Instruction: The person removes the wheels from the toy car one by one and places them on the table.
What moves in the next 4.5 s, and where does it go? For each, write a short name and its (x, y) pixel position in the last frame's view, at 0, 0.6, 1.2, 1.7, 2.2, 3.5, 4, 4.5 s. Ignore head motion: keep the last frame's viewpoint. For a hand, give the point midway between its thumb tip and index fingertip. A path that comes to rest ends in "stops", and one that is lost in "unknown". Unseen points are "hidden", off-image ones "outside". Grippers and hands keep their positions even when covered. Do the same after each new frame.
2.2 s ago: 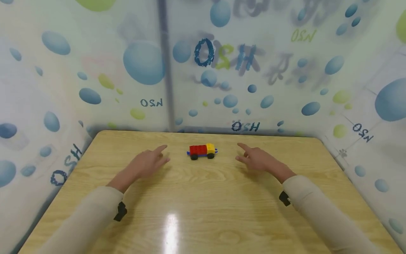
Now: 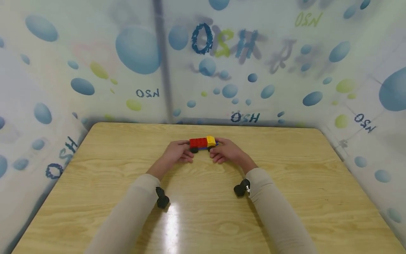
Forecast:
red, yellow and blue toy car: (202, 143) (202, 145) (203, 147) (203, 150) (207, 154) (207, 163) (206, 159) (205, 159)
black toy wheel: (210, 149) (211, 150) (212, 151) (214, 154) (219, 158) (217, 156) (213, 156) (213, 156)
black toy wheel: (194, 150) (194, 152) (194, 155) (194, 159) (199, 165) (205, 181) (202, 180) (200, 179)
left hand: (186, 143) (186, 143) (187, 144) (188, 146) (193, 152) (213, 165) (207, 167) (206, 165)
right hand: (208, 144) (209, 143) (209, 145) (209, 146) (213, 150) (208, 152) (211, 150) (209, 163)

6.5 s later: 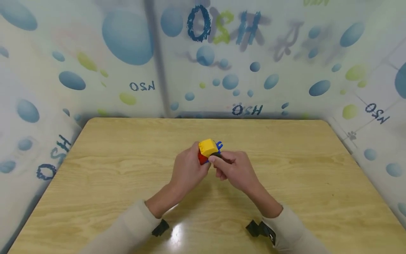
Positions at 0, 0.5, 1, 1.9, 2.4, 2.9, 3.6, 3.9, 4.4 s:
red, yellow and blue toy car: (207, 152) (205, 154) (202, 156) (199, 161) (201, 163) (197, 158) (202, 156) (203, 156) (208, 157)
black toy wheel: (216, 156) (220, 154) (232, 140) (261, 140) (259, 143) stops
black toy wheel: hidden hidden hidden (197, 181) (199, 183) (197, 176) (202, 174) (203, 173) (208, 173)
black toy wheel: hidden (208, 144) (208, 148) (208, 156) (211, 158) (206, 151) (211, 150) hidden hidden
left hand: (205, 155) (201, 157) (201, 160) (205, 167) (206, 170) (203, 162) (208, 159) (208, 157) (213, 162)
right hand: (209, 164) (211, 161) (222, 148) (254, 141) (255, 144) (254, 148) (230, 160) (218, 169) (202, 181)

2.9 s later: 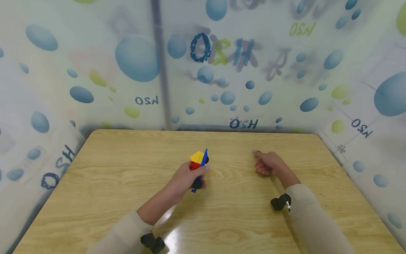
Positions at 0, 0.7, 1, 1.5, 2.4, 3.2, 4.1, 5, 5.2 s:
red, yellow and blue toy car: (198, 166) (202, 164) (203, 164) (208, 165) (209, 166) (207, 163) (208, 165) (206, 160) (202, 159)
black toy wheel: (197, 183) (202, 181) (203, 180) (208, 180) (209, 182) (209, 179) (210, 181) (208, 183) (212, 177)
left hand: (203, 170) (208, 167) (208, 165) (213, 170) (213, 171) (212, 164) (213, 169) (207, 161) (205, 159)
right hand: (251, 158) (228, 169) (217, 177) (202, 188) (201, 193) (202, 187) (200, 192) (202, 193) (206, 187)

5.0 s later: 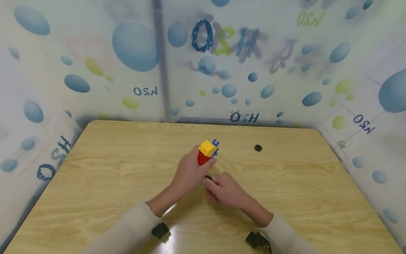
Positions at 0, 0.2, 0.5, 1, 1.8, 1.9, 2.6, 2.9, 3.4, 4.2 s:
red, yellow and blue toy car: (206, 155) (202, 153) (202, 161) (200, 162) (203, 163) (203, 162) (206, 164) (208, 166) (210, 165) (211, 162)
black toy wheel: (208, 178) (212, 172) (230, 161) (248, 153) (269, 146) stops
black toy wheel: hidden hidden hidden hidden hidden hidden (207, 176) (210, 177) (214, 177) (222, 170)
left hand: (208, 156) (206, 154) (201, 152) (197, 154) (202, 153) (202, 153) (201, 153) (202, 155) (204, 151) (200, 153)
right hand: (202, 188) (206, 181) (223, 168) (243, 157) (263, 147) (262, 147) (261, 150) (264, 152) (263, 158) (239, 166)

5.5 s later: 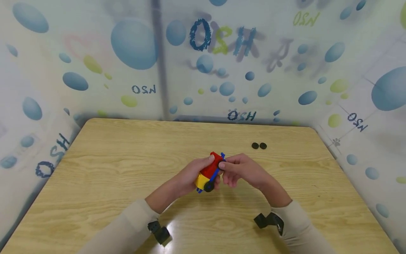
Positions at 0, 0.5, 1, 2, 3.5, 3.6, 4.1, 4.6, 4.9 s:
red, yellow and blue toy car: (209, 171) (208, 174) (209, 174) (204, 175) (198, 169) stops
black toy wheel: (222, 164) (221, 164) (222, 164) (214, 166) (246, 142) stops
left hand: (215, 163) (214, 165) (214, 163) (200, 160) (195, 152) (194, 152) (196, 151) stops
right hand: (217, 171) (215, 173) (217, 173) (208, 174) (241, 143) (242, 143) (243, 145) (239, 151) (230, 159)

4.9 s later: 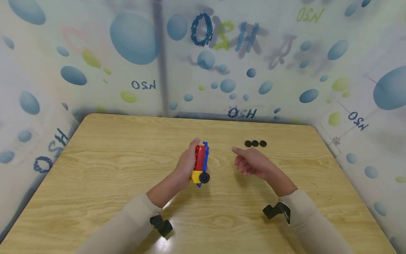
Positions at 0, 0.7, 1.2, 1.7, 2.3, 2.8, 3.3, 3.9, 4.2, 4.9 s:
red, yellow and blue toy car: (200, 164) (203, 166) (202, 165) (204, 167) (210, 159) (201, 154) (195, 159) (198, 162) stops
black toy wheel: (204, 178) (205, 180) (204, 180) (202, 180) (206, 178) (214, 164) (231, 144) (238, 140) stops
left hand: (198, 146) (203, 149) (201, 148) (206, 151) (205, 154) (197, 142) (193, 143) (197, 145) (198, 146) (199, 151)
right hand: (231, 157) (203, 184) (198, 187) (195, 192) (199, 189) (206, 173) (223, 149) (232, 140) (233, 140) (236, 143)

